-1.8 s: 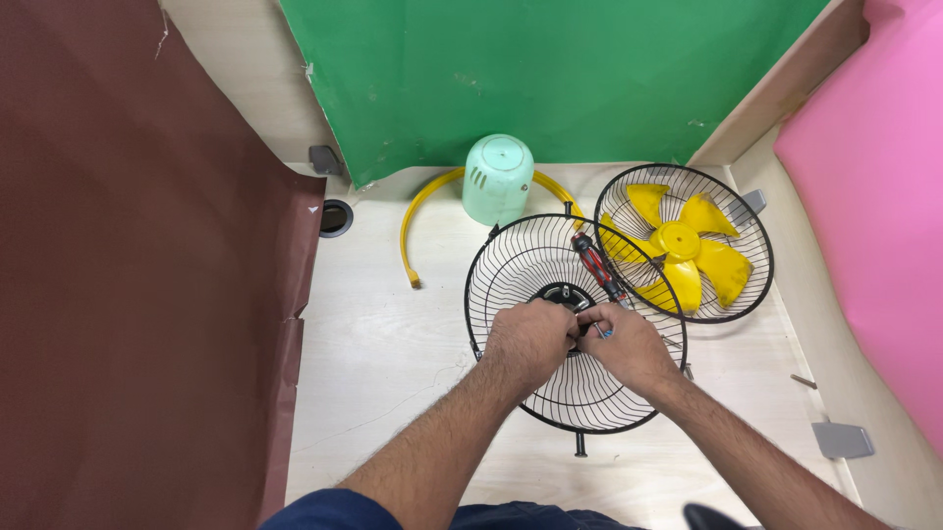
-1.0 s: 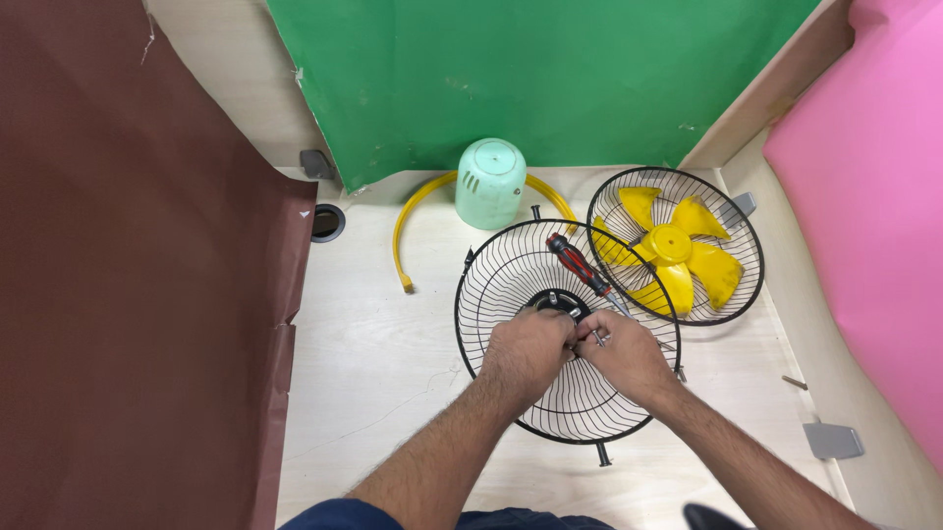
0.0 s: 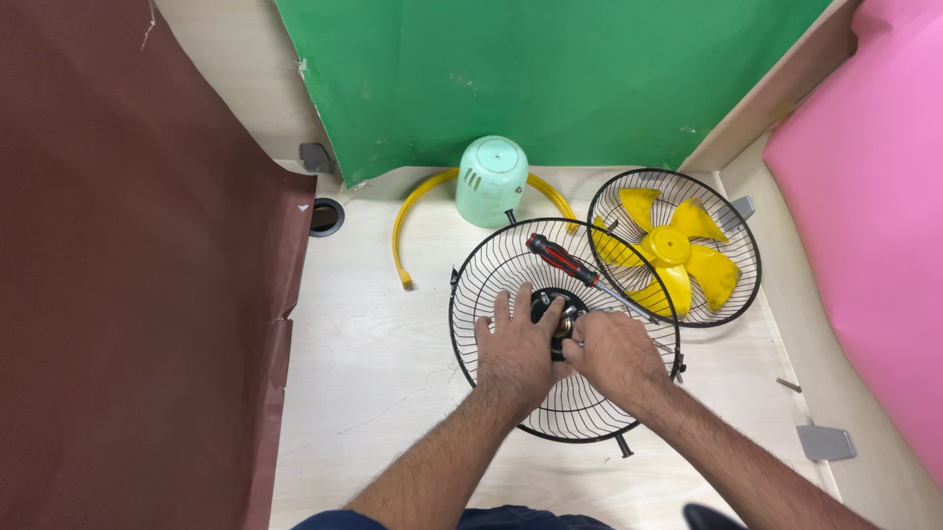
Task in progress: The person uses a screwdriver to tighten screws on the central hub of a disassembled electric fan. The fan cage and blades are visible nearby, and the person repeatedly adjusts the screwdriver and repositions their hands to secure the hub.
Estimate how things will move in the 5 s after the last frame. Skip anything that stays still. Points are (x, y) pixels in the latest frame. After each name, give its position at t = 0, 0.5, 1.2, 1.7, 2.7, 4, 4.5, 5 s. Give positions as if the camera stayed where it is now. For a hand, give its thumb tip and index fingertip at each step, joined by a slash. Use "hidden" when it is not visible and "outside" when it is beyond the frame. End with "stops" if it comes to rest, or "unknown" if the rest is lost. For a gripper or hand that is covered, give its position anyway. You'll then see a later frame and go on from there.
black wire fan cage with motor hub: (563, 324) (561, 325) (562, 327) (560, 326) (565, 329) (570, 319) (590, 334) (624, 331)
left hand: (575, 372)/(556, 299) (570, 377)/(557, 303) (567, 379)/(543, 298) (567, 377)/(547, 304) (562, 379)/(554, 318) (569, 344)/(558, 333) (559, 345)/(564, 325) (575, 367)/(578, 345)
right hand: (573, 347)/(589, 359) (570, 351)/(584, 353) (563, 346)/(585, 365) (598, 329)/(590, 323) (664, 332)/(657, 345) (565, 445)/(566, 383) (524, 467)/(516, 407) (738, 375)/(730, 369)

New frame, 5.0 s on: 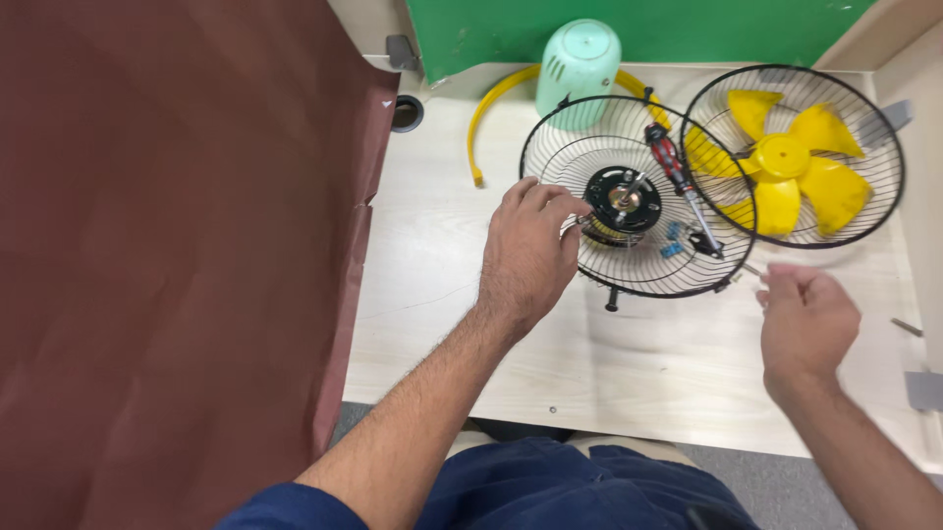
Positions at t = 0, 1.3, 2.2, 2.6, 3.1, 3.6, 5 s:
black wire fan cage with motor hub: (631, 199) (589, 199) (585, 192) (592, 193) stops
red and black screwdriver: (676, 174) (630, 146) (647, 126) (659, 130) (641, 125) (631, 144) (624, 133)
left hand: (571, 234)/(579, 212) (589, 237)/(581, 216) (589, 226)/(580, 213) (595, 228)/(583, 213) (596, 230)/(585, 214) (594, 228)/(587, 183) (595, 238)/(591, 189)
right hand: (773, 272)/(766, 267) (632, 172)/(644, 166) (629, 179)/(642, 156) (636, 182)/(655, 155) (627, 178)/(642, 153) (616, 194)/(627, 173) (603, 191)/(617, 175)

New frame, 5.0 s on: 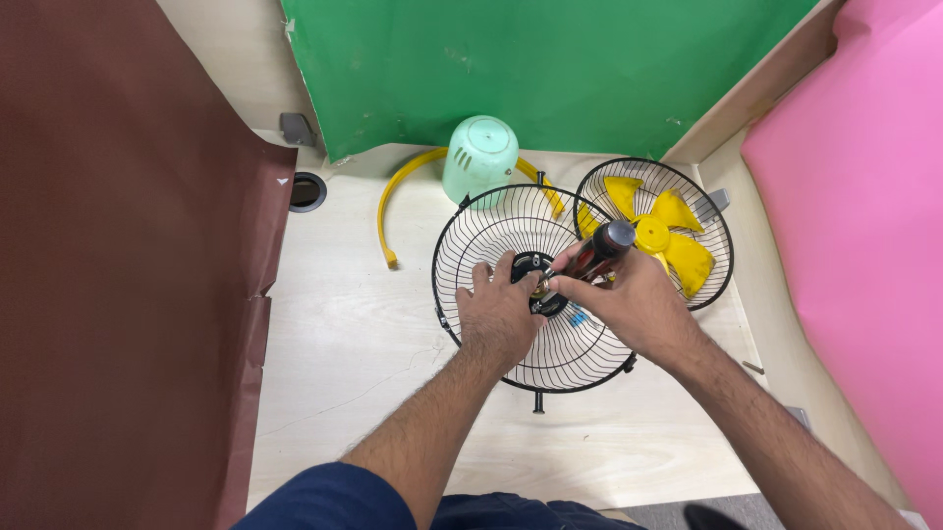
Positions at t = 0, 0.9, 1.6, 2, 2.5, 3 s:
left hand: (543, 325)/(533, 279) (545, 326)/(534, 278) (545, 325)/(535, 275) (544, 324)/(535, 275) (545, 326)/(535, 279) (544, 319)/(531, 299)

